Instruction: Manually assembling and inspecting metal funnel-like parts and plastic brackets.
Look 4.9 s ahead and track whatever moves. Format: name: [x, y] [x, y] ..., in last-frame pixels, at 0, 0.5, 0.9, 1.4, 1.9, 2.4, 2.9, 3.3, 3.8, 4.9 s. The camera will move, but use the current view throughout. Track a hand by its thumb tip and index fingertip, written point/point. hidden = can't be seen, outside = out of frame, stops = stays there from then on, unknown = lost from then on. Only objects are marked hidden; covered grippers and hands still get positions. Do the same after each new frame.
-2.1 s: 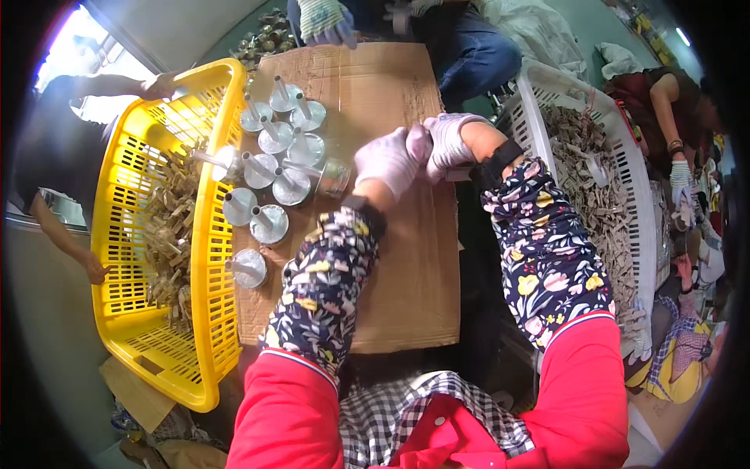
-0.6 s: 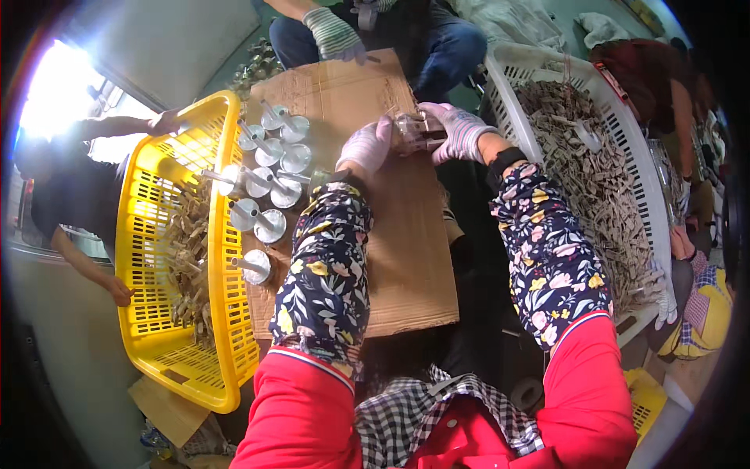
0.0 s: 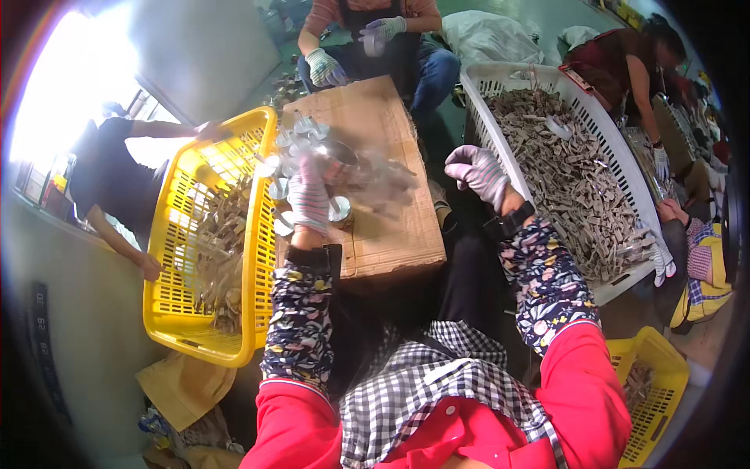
strip of beige plastic brackets on clear tape: [377, 182] [384, 213] [404, 252] [444, 136] [414, 83] [412, 90] [429, 106] [411, 107] [389, 114] [376, 127]
metal funnel-like part: [335, 159] [347, 174] [247, 171] [339, 135] [357, 173] stops
left hand: [302, 146]/[328, 149] [301, 158]/[331, 159] [252, 165]/[249, 167] [345, 150]/[339, 147] [407, 84]/[400, 65] [406, 98]/[401, 84] [414, 109]/[417, 95] [394, 95]/[395, 100] [375, 103]/[375, 107] [360, 121]/[358, 125]
right hand: [447, 168]/[448, 167] [394, 240]/[378, 173] [433, 272]/[409, 241] [459, 136]/[446, 131] [419, 95]/[418, 88] [434, 64]/[423, 66] [409, 73]/[409, 77] [393, 77]/[391, 86] [385, 83]/[385, 90] [388, 116]/[389, 115]

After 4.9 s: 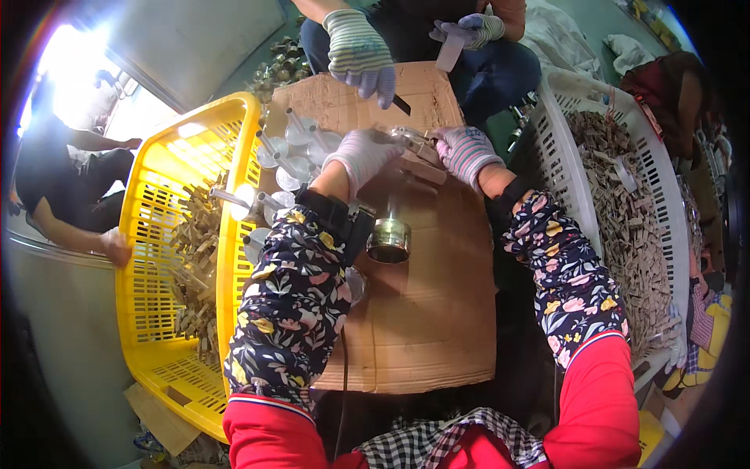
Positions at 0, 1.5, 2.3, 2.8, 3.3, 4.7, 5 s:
strip of beige plastic brackets on clear tape: [418, 156] [453, 148] [457, 285] [453, 309] [426, 284] [419, 264] [424, 252]
metal funnel-like part: [389, 237] [389, 237] [389, 237] [372, 252] [349, 273] [407, 179] [411, 173]
left hand: [397, 145]/[391, 145] [412, 163]/[424, 144] [385, 372]/[402, 349] [381, 227]/[389, 198] [338, 283]/[334, 251] [392, 310]/[407, 297] [406, 304]/[419, 287]
right hand: [438, 143]/[437, 138] [473, 137]/[467, 142] [468, 233]/[465, 227] [450, 266]/[445, 221] [418, 233]/[416, 216] [428, 199]/[429, 175] [428, 192]/[435, 169]

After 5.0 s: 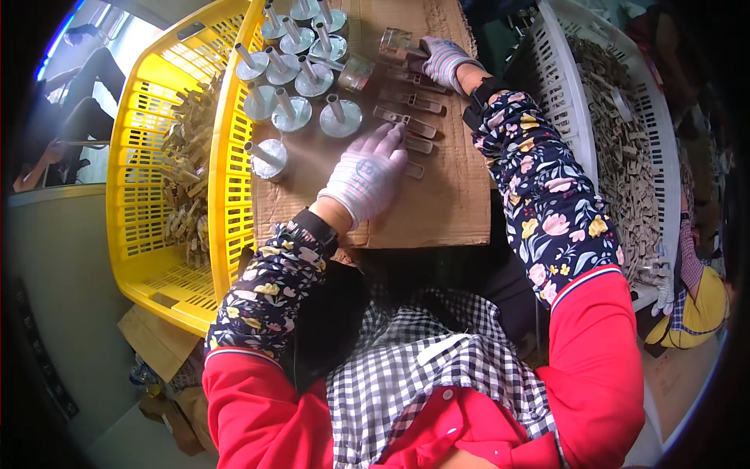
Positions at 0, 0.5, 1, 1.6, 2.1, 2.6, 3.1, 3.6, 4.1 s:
strip of beige plastic brackets on clear tape: [409, 115] [424, 118] [429, 136] [411, 177] [427, 170] [438, 184] [431, 164] [438, 178] [561, 176]
metal funnel-like part: [396, 46] [408, 42] [438, 38] [395, 108] [402, 69] [333, 147] stops
left hand: [388, 172]/[403, 149] [415, 189]/[424, 150] [421, 222]/[429, 180] [307, 152]/[300, 146] [308, 216]/[275, 186] [424, 258]/[421, 205] [416, 261]/[415, 203] [403, 278]/[416, 235] [446, 269]/[445, 224]
right hand: [415, 63]/[422, 44] [430, 60]/[433, 46] [433, 60]/[444, 55] [411, 139]/[412, 107] [441, 90]/[441, 69] [343, 84]/[360, 50] [409, 91]/[429, 34] [448, 128]/[445, 94] [620, 206]/[621, 174]

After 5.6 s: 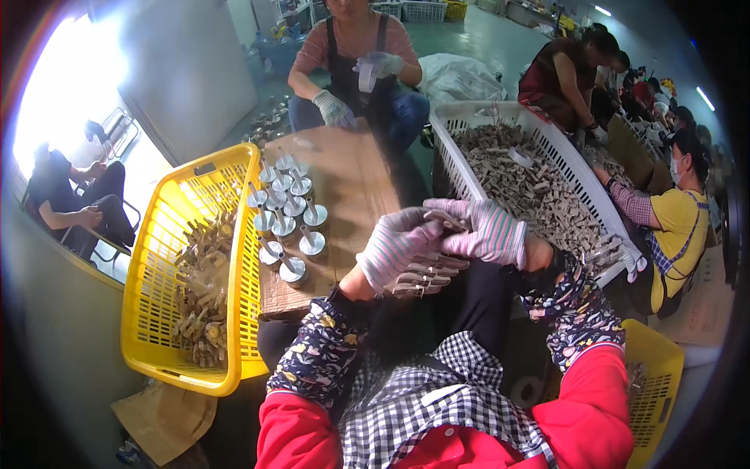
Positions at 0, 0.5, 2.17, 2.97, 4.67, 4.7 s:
strip of beige plastic brackets on clear tape: [431, 260] [457, 179] [490, 195] [490, 198] [416, 247] [414, 246]
left hand: [441, 230]/[450, 226] [348, 113]/[346, 115] [352, 117]/[372, 119] [354, 127]/[362, 123] [392, 289]/[398, 293] [394, 289]/[400, 293]
right hand: [446, 255]/[425, 211] [477, 160]/[465, 141] [513, 177]/[509, 157] [514, 180]/[510, 160] [416, 227]/[404, 210] [415, 226]/[403, 209]

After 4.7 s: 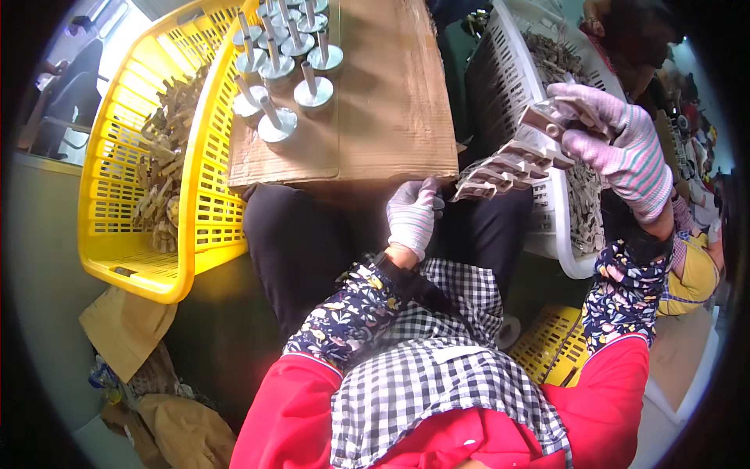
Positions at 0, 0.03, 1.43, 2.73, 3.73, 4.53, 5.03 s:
strip of beige plastic brackets on clear tape: [521, 152] [521, 151] [517, 102] [508, 69] [493, 70] [497, 68] [505, 74]
left hand: [431, 178]/[435, 186] [434, 180]/[438, 187] [464, 202]/[458, 208] [483, 199]/[476, 187] [489, 206]/[483, 202] [490, 203]/[483, 204] [493, 223]/[489, 212]
right hand: [569, 142]/[553, 93] [570, 141]/[554, 92] [563, 79]/[543, 38] [513, 28]/outside [480, 26]/[476, 14] [478, 10]/outside outside

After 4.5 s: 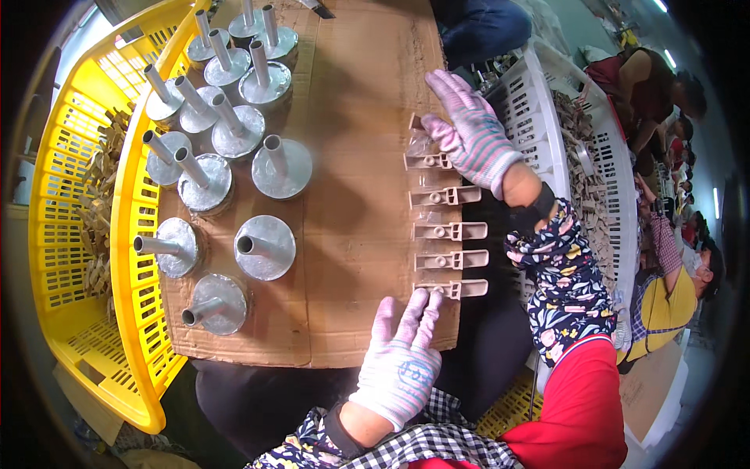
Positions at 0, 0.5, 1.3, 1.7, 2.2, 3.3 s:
strip of beige plastic brackets on clear tape: [445, 213] [468, 231] [479, 234] [490, 225] [479, 215] [459, 232]
left hand: [431, 358]/[424, 356] [434, 374]/[430, 364] [433, 383]/[432, 367] [432, 380]/[431, 363] [432, 375]/[431, 357] [415, 372]/[411, 355]
right hand: [429, 123]/[433, 78] [509, 86]/[510, 86] [471, 133]/[475, 139] [468, 118]/[476, 104] [457, 113]/[462, 117] [458, 159]/[467, 153]

